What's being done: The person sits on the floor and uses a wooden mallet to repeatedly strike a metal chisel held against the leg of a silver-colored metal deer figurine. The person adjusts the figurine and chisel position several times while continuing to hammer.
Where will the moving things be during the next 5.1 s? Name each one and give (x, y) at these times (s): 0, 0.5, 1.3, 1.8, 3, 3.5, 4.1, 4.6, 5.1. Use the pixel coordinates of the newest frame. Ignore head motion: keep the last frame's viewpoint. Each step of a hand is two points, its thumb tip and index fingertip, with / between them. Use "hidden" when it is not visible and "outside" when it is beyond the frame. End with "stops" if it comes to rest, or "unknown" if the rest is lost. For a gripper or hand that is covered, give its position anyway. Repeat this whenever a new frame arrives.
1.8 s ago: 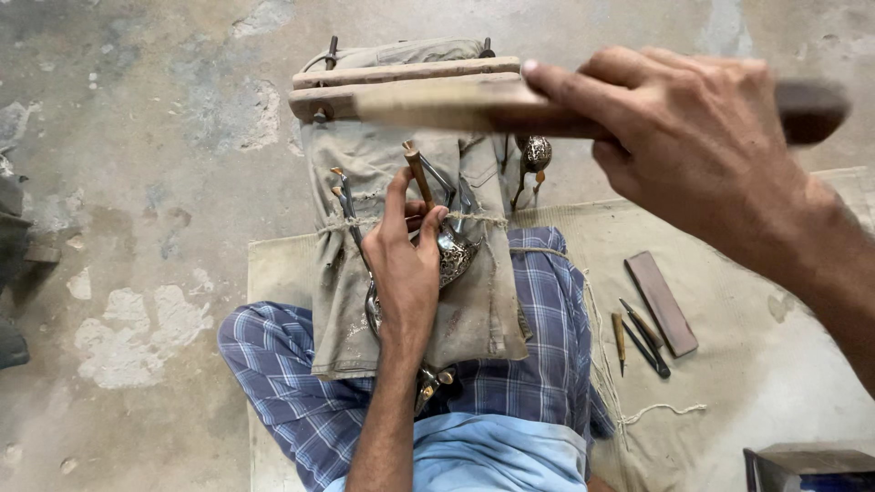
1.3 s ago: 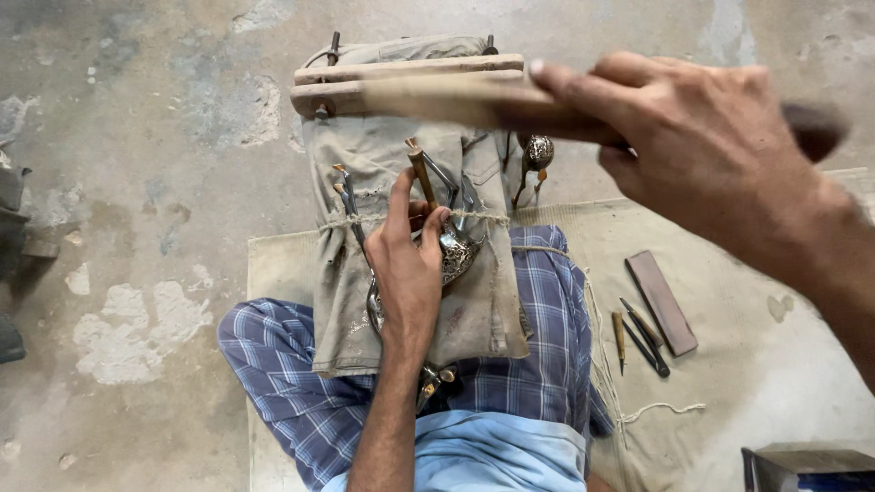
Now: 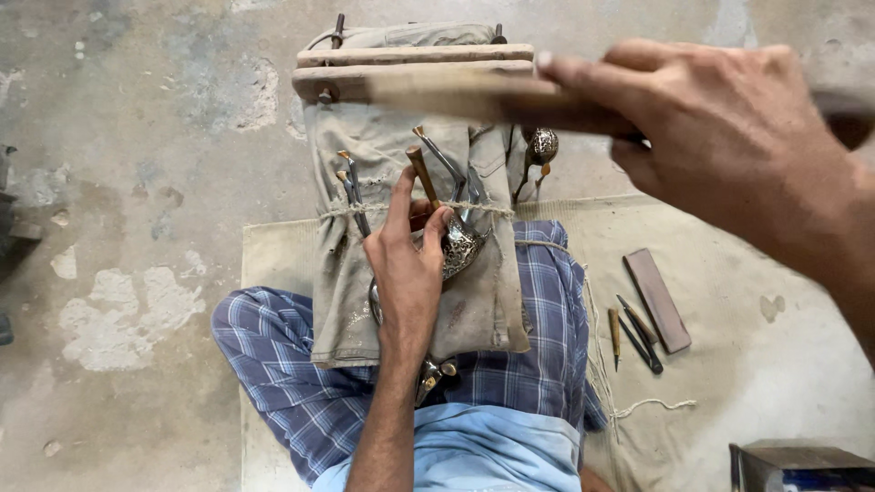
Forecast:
long wooden mallet stick: (608, 107) (618, 106) (580, 103) (589, 120) (599, 112) (610, 157) (603, 124) (614, 170) (619, 170)
small metal chisel: (424, 178) (425, 181) (424, 186) (430, 191) (443, 184) (447, 184) stops
left hand: (442, 214)/(416, 166) (440, 211)/(413, 167) (447, 216)/(414, 170) (450, 218)/(425, 176) (453, 221)/(436, 169) (453, 219)/(440, 164) (453, 222)/(449, 167) stops
right hand: (627, 127)/(560, 80) (625, 118)/(554, 72) (594, 119)/(520, 80) (623, 140)/(538, 81) (656, 168)/(608, 93) (651, 187)/(609, 113) (641, 196)/(615, 114) (639, 211)/(614, 136) (650, 210)/(618, 137)

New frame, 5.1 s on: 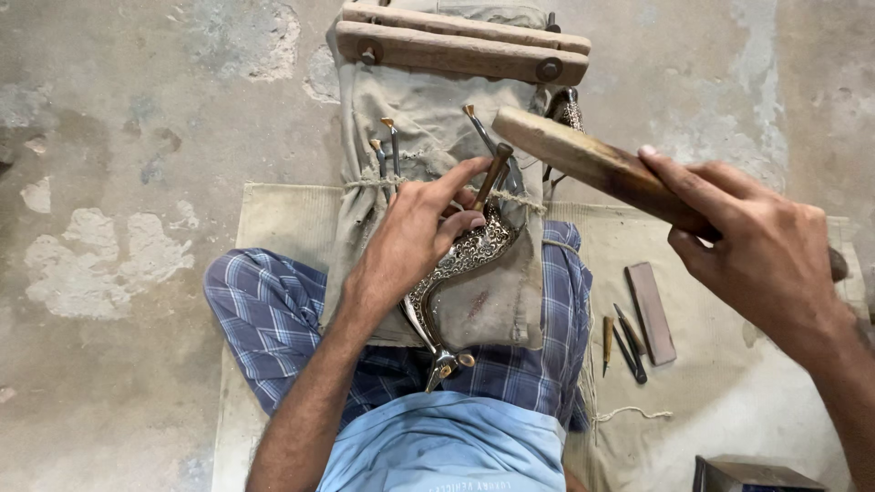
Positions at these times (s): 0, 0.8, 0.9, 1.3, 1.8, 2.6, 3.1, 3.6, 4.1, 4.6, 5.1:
long wooden mallet stick: (654, 191) (651, 167) (654, 189) (658, 192) (659, 188) (659, 187) (659, 190) (655, 195) (647, 184) (630, 215) (624, 218)
small metal chisel: (491, 178) (491, 182) (491, 182) (492, 184) (486, 187) (479, 193) (473, 195) stops
left hand: (480, 220)/(492, 159) (478, 223)/(494, 163) (477, 222)/(492, 164) (477, 222)/(488, 164) (472, 222)/(482, 165) (462, 229)/(473, 171) stops
right hand: (674, 235)/(662, 159) (660, 238)/(652, 161) (671, 231)/(662, 155) (677, 229)/(663, 158) (679, 231)/(667, 155) (674, 225)/(655, 160) (680, 221)/(663, 159) (666, 230)/(653, 160) (667, 236)/(655, 165) (650, 245)/(635, 179) (639, 257)/(633, 193)

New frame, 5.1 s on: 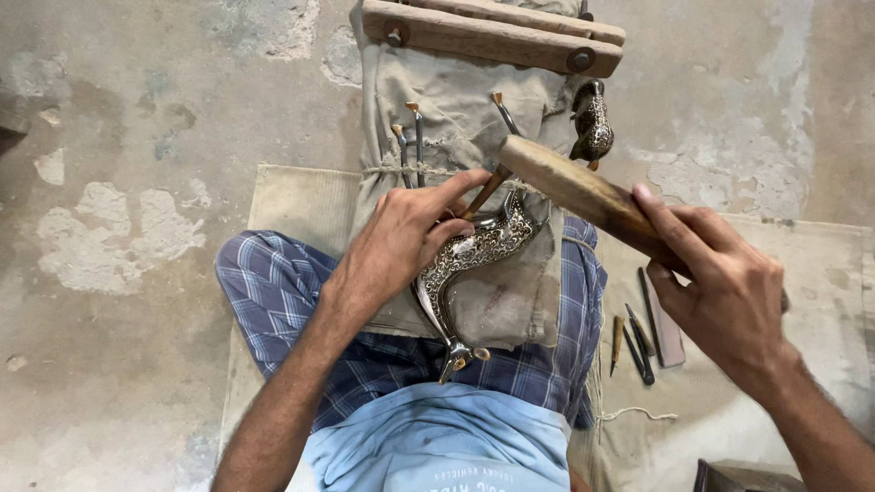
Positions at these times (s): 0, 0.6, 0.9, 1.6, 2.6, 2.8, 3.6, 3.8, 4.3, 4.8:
long wooden mallet stick: (638, 221) (626, 230) (626, 226) (630, 221) (648, 213) (669, 185) (661, 211) (725, 188) (720, 223) (611, 286)
small metal chisel: (485, 193) (487, 196) (488, 196) (484, 197) (470, 188) (469, 187) (435, 193) (434, 225) (500, 259) (516, 265)
left hand: (468, 229)/(487, 171) (465, 235)/(487, 177) (464, 234)/(491, 177) (462, 235)/(486, 174) (454, 222)/(471, 165) (451, 222)/(467, 163) (431, 213)/(431, 172) (439, 247)/(429, 199) (475, 277)/(504, 252) (476, 267)/(518, 255)
right hand: (651, 262)/(651, 196) (644, 268)/(644, 201) (637, 268)/(647, 199) (642, 270)/(647, 204) (664, 248)/(653, 187) (676, 231)/(698, 156) (675, 235)/(655, 181) (666, 252)/(713, 188) (610, 289)/(654, 245) (601, 304)/(639, 275)

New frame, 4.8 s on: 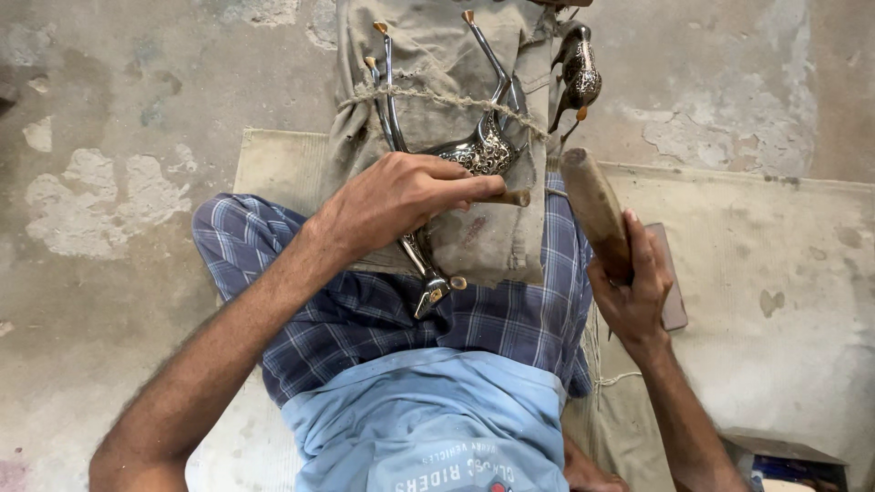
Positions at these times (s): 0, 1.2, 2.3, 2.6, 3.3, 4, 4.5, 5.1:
long wooden mallet stick: (607, 232) (604, 233) (601, 188) (625, 179) (623, 171) (615, 166) (599, 185) (608, 171)
small metal chisel: (500, 197) (492, 187) (471, 162) (472, 160) (465, 162) (447, 164) (434, 176) (426, 184)
left hand: (460, 203)/(502, 184) (452, 195)/(494, 173) (445, 193)/(471, 150) (443, 192)/(468, 144) (438, 191)/(459, 146) (433, 198)/(436, 150) (430, 203)/(429, 162) (424, 205)/(416, 165)
right hand: (598, 257)/(634, 212) (608, 246)/(629, 218) (625, 218)/(621, 166) (625, 215)/(650, 155) (626, 206)/(649, 146) (623, 202)/(638, 136) (618, 190)/(597, 158) (632, 175)/(595, 150)

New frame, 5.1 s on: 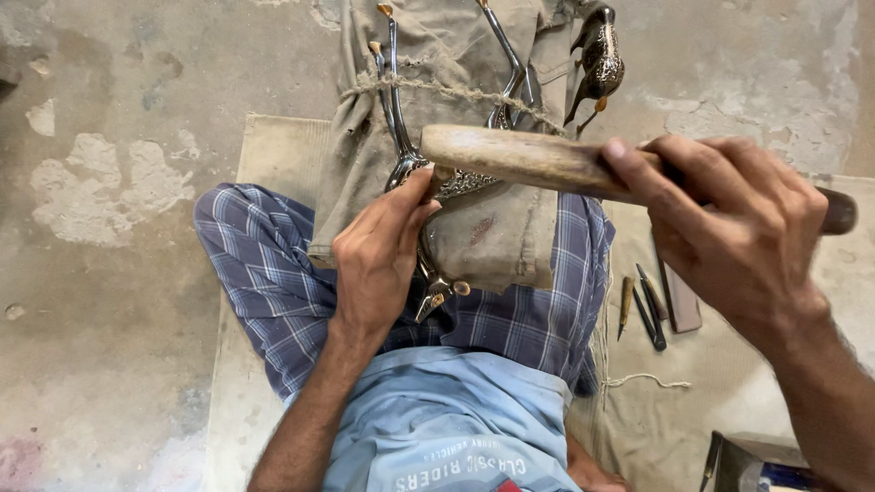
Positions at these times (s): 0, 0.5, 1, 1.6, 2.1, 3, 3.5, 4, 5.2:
long wooden mallet stick: (629, 175) (614, 162) (595, 146) (602, 153) (603, 153) (601, 153) (592, 150) (595, 156) (605, 163)
small metal chisel: (435, 184) (415, 185) (408, 184) (410, 190) (406, 192) (399, 201) (400, 206) (401, 212) (409, 221)
left hand: (432, 206)/(424, 166) (418, 206)/(400, 170) (420, 213)/(393, 173) (423, 218)/(393, 175) (419, 223)/(392, 178) (419, 230)/(387, 185) (419, 236)/(386, 193) (423, 242)/(390, 199) (431, 252)/(397, 209)
right hand: (655, 180)/(615, 153) (636, 172)/(607, 132) (628, 179)/(593, 103) (640, 170)/(576, 122) (621, 167)/(574, 119) (632, 168)/(562, 115) (629, 175)/(564, 107) (620, 183)/(558, 121) (629, 196)/(575, 123)

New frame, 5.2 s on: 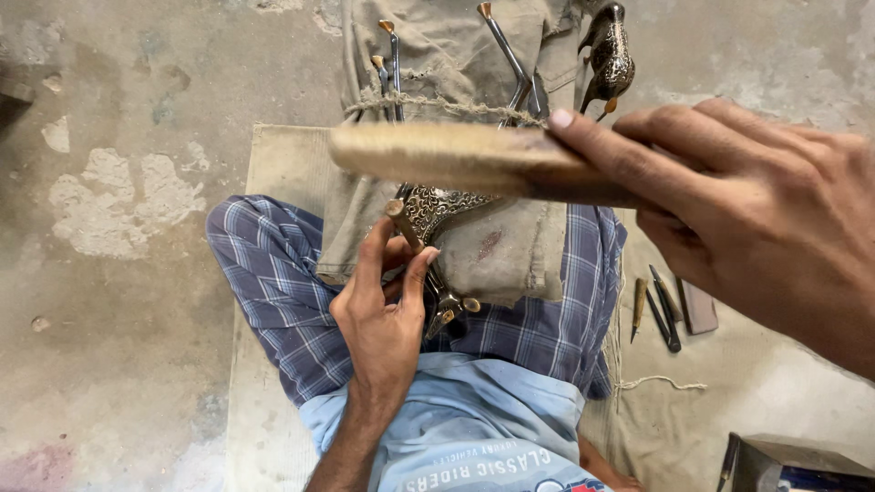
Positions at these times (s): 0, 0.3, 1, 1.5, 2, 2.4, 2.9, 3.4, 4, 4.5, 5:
long wooden mallet stick: (602, 169) (615, 186) (606, 171) (611, 184) (631, 181) (632, 195) (625, 172) (627, 183) (630, 179) (631, 171) (638, 164)
small metal chisel: (406, 228) (408, 233) (412, 238) (415, 242) (385, 240) (429, 235) (432, 229) (433, 236) (435, 236) (433, 231) (431, 227)
left hand: (430, 258)/(393, 217) (430, 258)/(394, 219) (436, 269)/(396, 227) (439, 273)/(399, 231) (406, 258)/(370, 221) (442, 267)/(419, 219) (447, 267)/(420, 217) (443, 268)/(421, 219) (445, 266)/(423, 217) (444, 261)/(422, 211) (441, 258)/(418, 208)
right hand: (629, 202)/(569, 130) (642, 200)/(565, 157) (637, 201)/(573, 133) (634, 206)/(570, 146) (661, 214)/(655, 139) (640, 225)/(604, 165) (655, 211)/(598, 124) (665, 206)/(583, 144) (653, 207)/(578, 150) (666, 193)/(585, 141) (678, 190)/(606, 133)

